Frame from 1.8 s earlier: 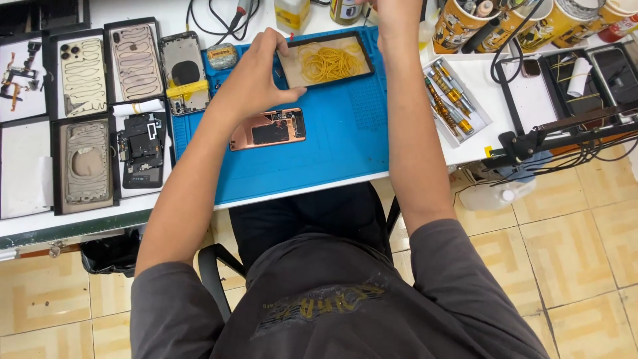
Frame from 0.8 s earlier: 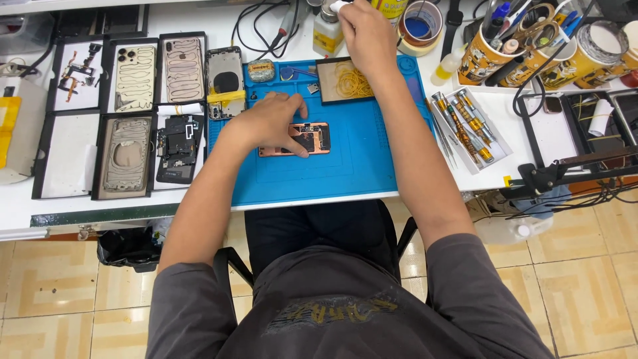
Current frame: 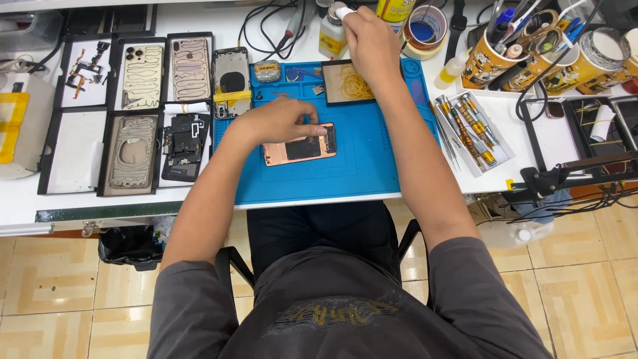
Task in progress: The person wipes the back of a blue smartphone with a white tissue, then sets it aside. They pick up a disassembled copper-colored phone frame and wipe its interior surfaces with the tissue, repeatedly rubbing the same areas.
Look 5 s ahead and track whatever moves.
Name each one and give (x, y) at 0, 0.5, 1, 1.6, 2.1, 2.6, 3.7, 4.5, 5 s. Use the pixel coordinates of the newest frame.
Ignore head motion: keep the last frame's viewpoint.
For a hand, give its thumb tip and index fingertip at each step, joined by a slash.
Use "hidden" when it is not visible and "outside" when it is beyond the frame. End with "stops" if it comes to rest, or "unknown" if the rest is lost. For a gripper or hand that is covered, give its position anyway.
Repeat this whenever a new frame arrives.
copper-colored phone frame: (299, 145) (298, 136) (313, 123) (300, 128) (301, 143) (296, 132) stops
white tissue wad: (344, 12) (348, 9) hidden hidden hidden hidden (318, 132) stops
left hand: (326, 135)/(310, 136) (313, 108)/(307, 115) (307, 119)/(317, 72) (293, 107)/(295, 94) (293, 129)/(286, 130) (283, 118)/(276, 120) (285, 150)/(287, 112) stops
right hand: (345, 24)/(351, 29) (348, 22)/(349, 24) (348, 23)/(348, 24) (345, 52)/(349, 56) (349, 34)/(354, 33) (367, 48)/(367, 69) (326, 139)/(316, 131) stops

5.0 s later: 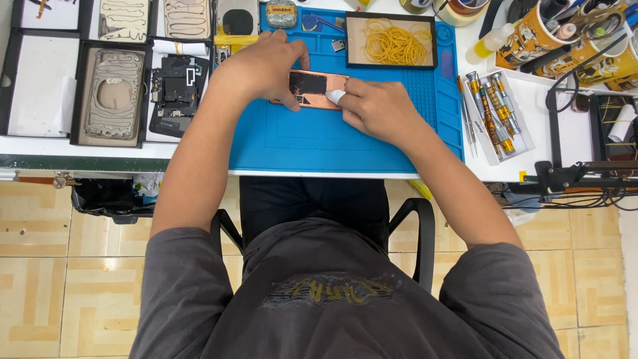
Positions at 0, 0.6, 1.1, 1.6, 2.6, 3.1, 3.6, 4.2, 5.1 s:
white tissue wad: (335, 97) (333, 101) (337, 99) (341, 94) (339, 92) (341, 93) (336, 99) (337, 98) outside
left hand: (295, 112)/(304, 67) (294, 113)/(303, 69) (295, 110)/(302, 68) (295, 111)/(303, 69) (296, 114)/(305, 70) (327, 45)/(324, 51) (292, 115)/(314, 65) (292, 114)/(311, 59) (299, 114)/(321, 71)
right hand: (343, 108)/(334, 96) (341, 107)/(333, 99) (345, 103)/(350, 112) (346, 103)/(350, 110) (344, 104)/(336, 94) (347, 104)/(342, 97) (345, 106)/(336, 98) (347, 103)/(350, 112) outside

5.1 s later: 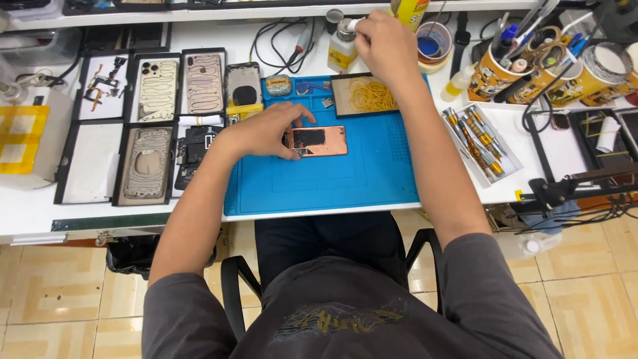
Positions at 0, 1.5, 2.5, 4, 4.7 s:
white tissue wad: (354, 25) (330, 139) (333, 142) (331, 145) (335, 141)
right hand: (364, 32)/(365, 38) (337, 144)/(346, 153) (340, 148)/(336, 148) (338, 149)/(346, 155) (342, 146)/(346, 153)

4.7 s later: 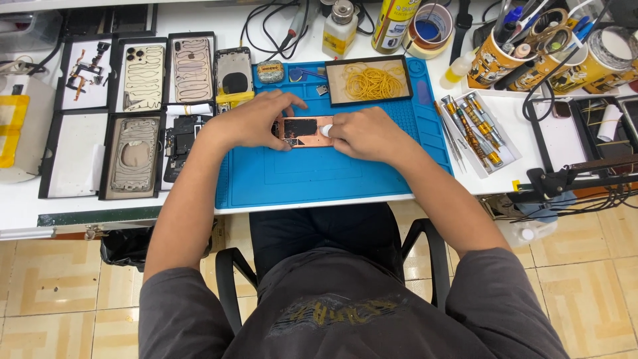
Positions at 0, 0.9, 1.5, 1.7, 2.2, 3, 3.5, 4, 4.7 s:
left hand: (285, 149)/(299, 104) (287, 151)/(301, 107) (286, 151)/(300, 108) (285, 151)/(300, 108) (285, 150)/(300, 107) (285, 152)/(300, 108) (286, 151)/(301, 106) (297, 155)/(300, 117) (295, 155)/(302, 114)

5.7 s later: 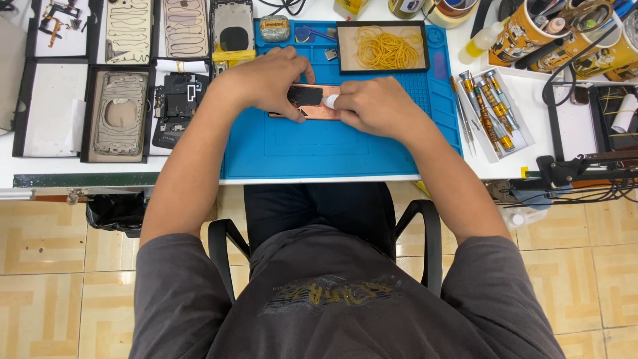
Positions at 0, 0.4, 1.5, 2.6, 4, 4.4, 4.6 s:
right hand: (337, 107)/(336, 106) (338, 107)/(338, 106) (339, 110)/(345, 115) (341, 108)/(347, 115) (340, 106)/(346, 107) stops

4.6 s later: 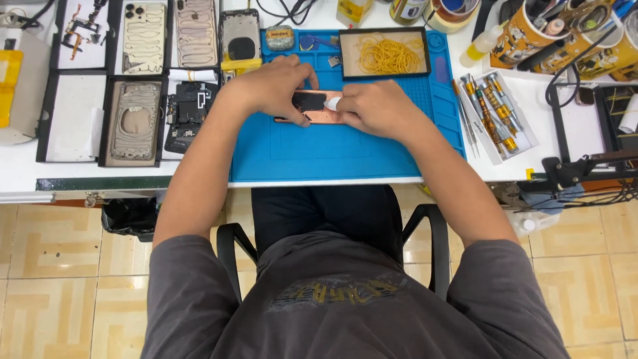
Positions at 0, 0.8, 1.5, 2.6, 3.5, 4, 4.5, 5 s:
right hand: (341, 110)/(348, 110) (341, 114)/(345, 123) (343, 115)/(339, 118) (341, 116)/(334, 114) (339, 115)/(331, 110) (340, 117)/(332, 113) (339, 120)/(336, 119) (341, 110)/(346, 112)

